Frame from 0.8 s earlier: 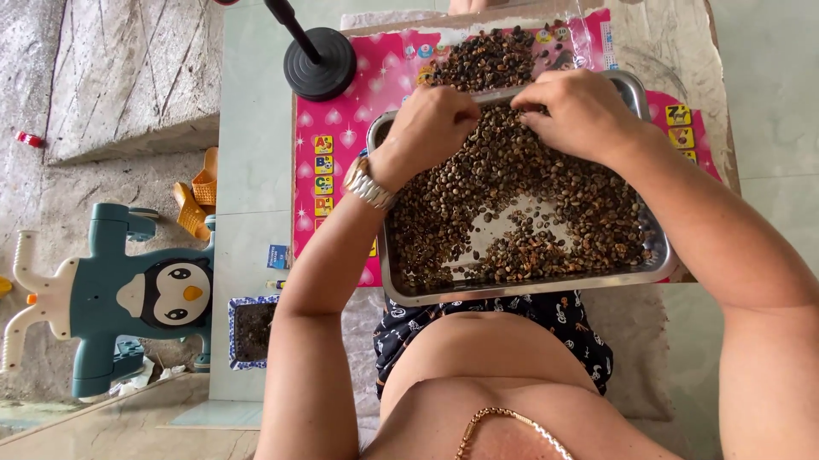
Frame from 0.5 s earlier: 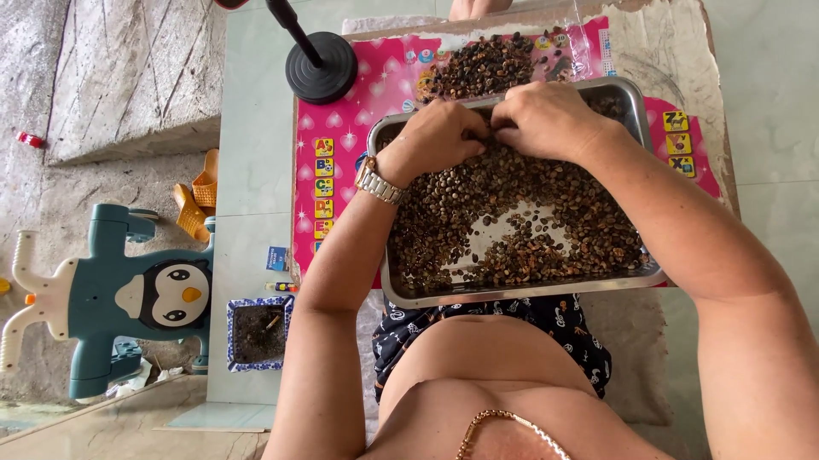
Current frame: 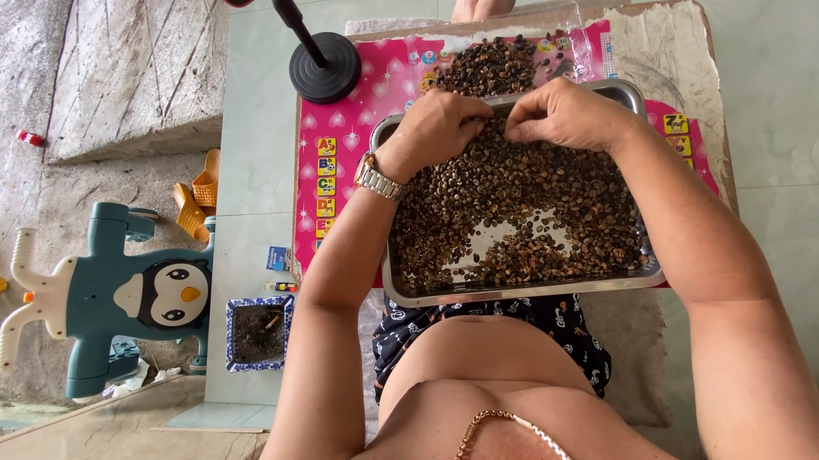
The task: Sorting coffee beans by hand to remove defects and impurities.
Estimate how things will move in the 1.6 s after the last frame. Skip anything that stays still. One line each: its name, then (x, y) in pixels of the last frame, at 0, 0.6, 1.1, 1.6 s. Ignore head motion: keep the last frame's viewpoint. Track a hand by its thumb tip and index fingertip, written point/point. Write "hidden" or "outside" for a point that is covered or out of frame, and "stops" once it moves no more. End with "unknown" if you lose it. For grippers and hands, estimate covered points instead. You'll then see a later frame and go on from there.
small dark coffee bean: (507, 138) (517, 125) (492, 127) (491, 128)
left hand: (472, 123)/(486, 120) (479, 135)/(485, 131) (487, 133)/(490, 125) (480, 129)/(491, 122)
right hand: (510, 141)/(509, 137) (524, 119)/(518, 119) (490, 132)/(487, 126) (497, 132)/(494, 133)

